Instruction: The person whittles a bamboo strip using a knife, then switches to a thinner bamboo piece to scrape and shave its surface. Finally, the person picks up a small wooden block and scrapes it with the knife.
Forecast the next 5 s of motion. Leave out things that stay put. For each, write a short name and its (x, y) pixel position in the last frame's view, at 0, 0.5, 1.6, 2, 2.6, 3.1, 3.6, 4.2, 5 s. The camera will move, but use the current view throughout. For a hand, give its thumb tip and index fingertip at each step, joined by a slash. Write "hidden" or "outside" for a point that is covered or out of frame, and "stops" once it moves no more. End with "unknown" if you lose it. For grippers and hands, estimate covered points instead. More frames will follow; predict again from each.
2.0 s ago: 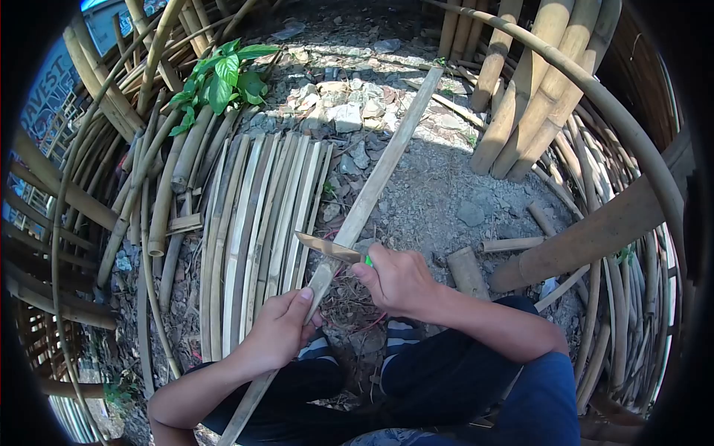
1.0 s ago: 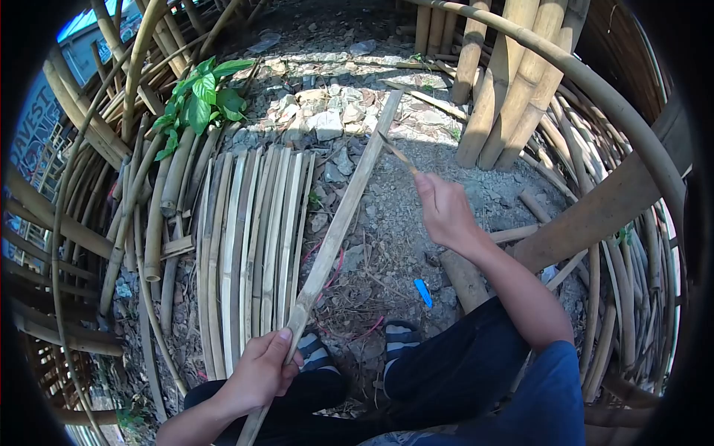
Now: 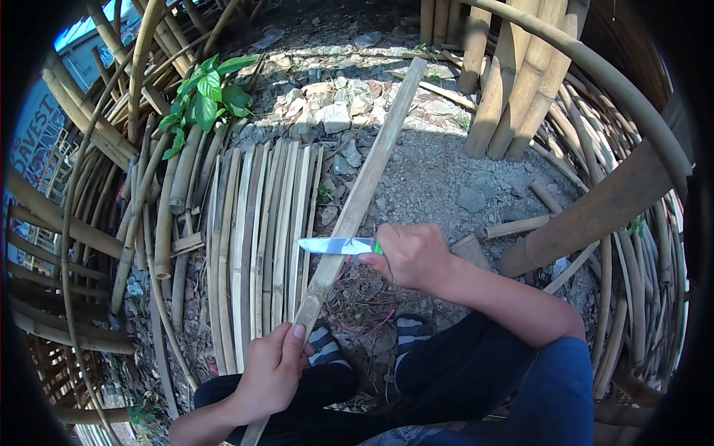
green-handled knife: (353, 246) (346, 272) (380, 209) (384, 206) (387, 217) (423, 167) (437, 141) (501, 138) (483, 116)
long bamboo strip: (340, 242) (342, 245) (348, 251) (346, 239) (358, 227) (357, 238) (365, 250) (382, 234) (394, 244)
left hand: (300, 325)/(308, 354) (294, 318)/(309, 358) (296, 330)/(310, 369) (294, 330)/(303, 367) (295, 331)/(297, 367) (290, 340)/(297, 381) (293, 344)/(302, 384) (293, 370)/(304, 403) (298, 363)/(305, 397)
right hand: (365, 252)/(395, 244) (356, 281)/(383, 278) (389, 218)/(412, 229) (392, 215)/(418, 222) (398, 228)/(419, 232) (427, 176)/(443, 186) (446, 148)/(458, 165) (508, 144)/(508, 166) (464, 125)/(462, 146)

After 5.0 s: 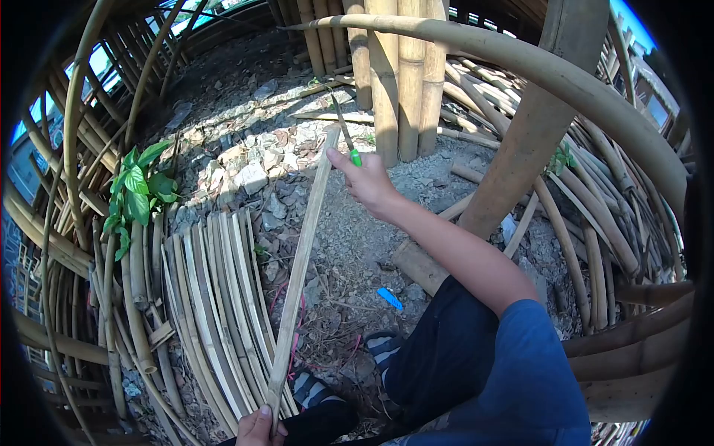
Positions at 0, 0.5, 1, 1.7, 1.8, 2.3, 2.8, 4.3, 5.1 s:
green-handled knife: (347, 138) (350, 137) (321, 199) (273, 263) (273, 271) (276, 263) (282, 243) (258, 331) (264, 284)
long bamboo strip: (296, 283) (300, 292) (287, 312) (275, 316) (275, 319) (276, 322) (273, 329) (251, 322) (250, 336)
left hand: (263, 405)/(280, 432) (276, 375)/(260, 365) (309, 351)/(305, 357) (292, 369)/(297, 383) (291, 369)/(297, 386) (283, 369)/(296, 394) (273, 368)/(286, 402) (243, 341)/(268, 374) (244, 351)/(264, 382)
right hand: (330, 154)/(339, 172) (331, 164)/(336, 173) (299, 207)/(315, 216) (281, 270)/(306, 260) (279, 279)/(308, 270) (286, 270)/(315, 267) (287, 249)/(317, 243) (272, 345)/(294, 330) (275, 296)/(299, 287)

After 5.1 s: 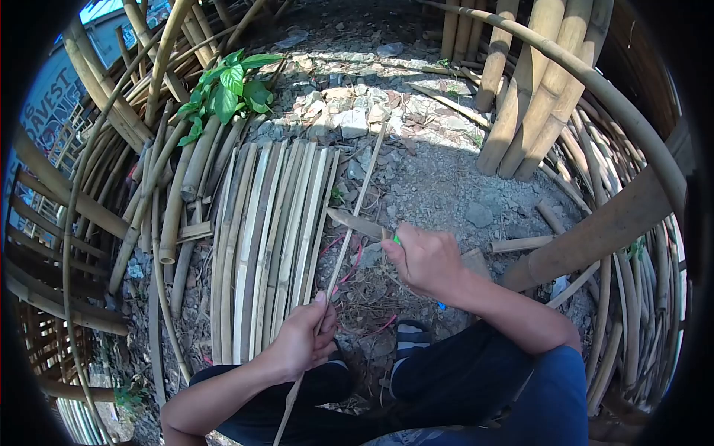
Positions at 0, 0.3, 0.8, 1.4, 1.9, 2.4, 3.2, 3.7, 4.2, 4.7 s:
green-handled knife: (373, 230) (341, 284) (341, 284) (393, 183) (405, 192) (480, 155) (411, 194) (453, 152) (408, 194) (459, 155)
long bamboo strip: (335, 277) (338, 270) (337, 281) (336, 304) (348, 296) (340, 270) (349, 279) (349, 269) (348, 273) (346, 278)
left hand: (320, 289)/(326, 330) (322, 289)/(327, 330) (326, 292)/(329, 330) (325, 308)/(327, 344) (326, 320)/(324, 361) (314, 300)/(315, 346) (326, 320)/(321, 346) (327, 316)/(317, 339) stops
right hand: (381, 247)/(405, 248) (354, 291)/(381, 285) (354, 292)/(379, 287) (407, 196)/(422, 206) (413, 202)/(427, 208) (473, 155)/(475, 179) (423, 204)/(442, 210) (462, 165)/(466, 185) (418, 205)/(440, 210) (459, 164)/(470, 180)

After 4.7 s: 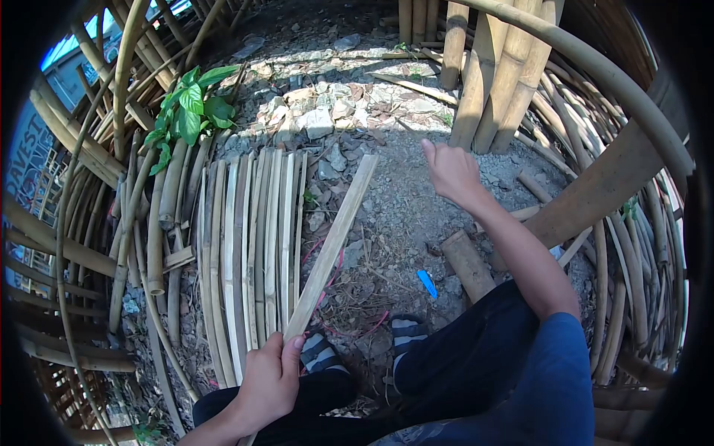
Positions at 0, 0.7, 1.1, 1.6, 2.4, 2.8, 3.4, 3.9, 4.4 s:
green-handled knife: (421, 139) (406, 138) (426, 131) (451, 130) (317, 303) (326, 276) (311, 319) (342, 248) (328, 267)
long bamboo strip: (314, 291) (319, 291) (333, 304) (366, 317) (310, 283) (312, 291) (316, 290) (308, 294) (315, 298)
left hand: (298, 336)/(291, 356) (311, 337)/(293, 354) (282, 315)/(331, 355) (329, 356)/(355, 397) (300, 323)/(317, 347) (306, 336)/(308, 347) (306, 330)/(307, 334) (298, 334)/(304, 351) (305, 341)/(307, 359)
right hand: (421, 149)/(437, 164) (397, 155)/(397, 181) (408, 151)/(422, 172) (436, 145)/(446, 160) (330, 318)/(357, 310) (337, 287)/(364, 286) (321, 328)/(348, 315) (355, 260)/(379, 262) (340, 279)/(366, 279)

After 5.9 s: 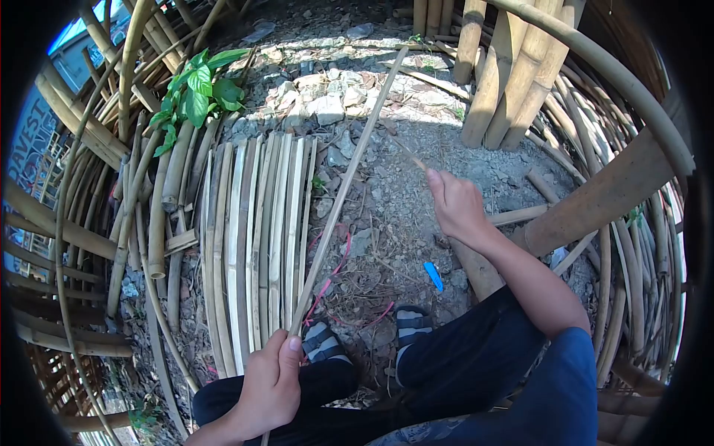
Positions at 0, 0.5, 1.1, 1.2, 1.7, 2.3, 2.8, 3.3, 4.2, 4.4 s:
green-handled knife: (416, 161) (370, 212) (357, 235) (358, 234) (376, 218) (388, 177) (389, 185) (399, 174) (396, 175) (441, 144)
long bamboo strip: (324, 243) (324, 267) (329, 281) (332, 279) (331, 280) (336, 275) (343, 270) (345, 269) (360, 260) (377, 262)
left hand: (293, 338)/(297, 362) (303, 328)/(308, 354) (313, 340)/(315, 361) (315, 338)/(315, 359) (314, 342)/(311, 363) (314, 344)/(313, 365) (318, 346)/(315, 368) (317, 343)/(312, 364) (323, 342)/(320, 372) (331, 350)/(326, 373)
right hand: (428, 172)/(441, 191) (384, 229)/(400, 227) (366, 255)/(387, 254) (369, 254)/(389, 255) (384, 233)/(405, 233) (403, 190)/(416, 202) (399, 201)/(418, 211) (411, 184)/(428, 195) (413, 184)/(424, 194) (440, 155)/(449, 173)

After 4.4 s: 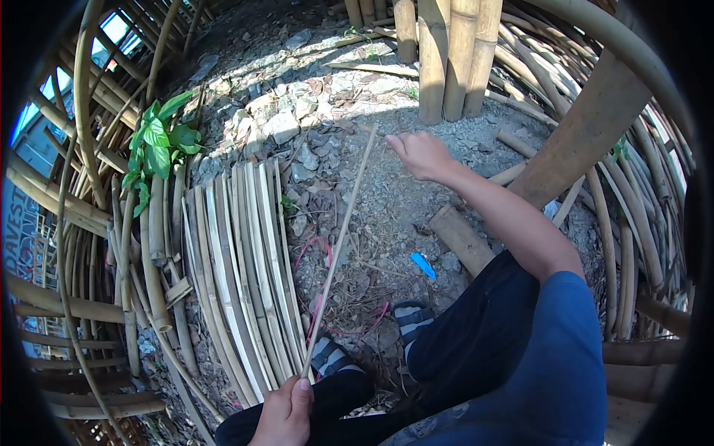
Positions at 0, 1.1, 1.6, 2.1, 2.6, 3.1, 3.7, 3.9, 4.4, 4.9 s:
green-handled knife: (382, 136) (283, 324) (305, 238) (311, 232) (310, 227) (305, 226) (313, 215) (306, 206) (325, 187) (315, 215)
long bamboo strip: (329, 281) (282, 305) (281, 299) (285, 304) (278, 303) (283, 303) (286, 285) (279, 289) (294, 295) (294, 287)
left hand: (299, 376)/(307, 396) (274, 354)/(297, 377) (274, 360)/(298, 387) (281, 366)/(295, 386) (277, 366)/(283, 383) (282, 370)/(288, 387) (281, 370)/(290, 389) (273, 365)/(286, 387) (287, 372)/(293, 391) (281, 370)/(294, 392)
right hand: (382, 148)/(400, 163) (299, 337)/(323, 322) (317, 251)/(343, 248) (322, 248)/(349, 243) (321, 241)/(348, 232) (315, 254)/(340, 247) (329, 218)/(356, 211) (320, 213)/(346, 206) (336, 207)/(360, 204) (328, 229)/(351, 224)

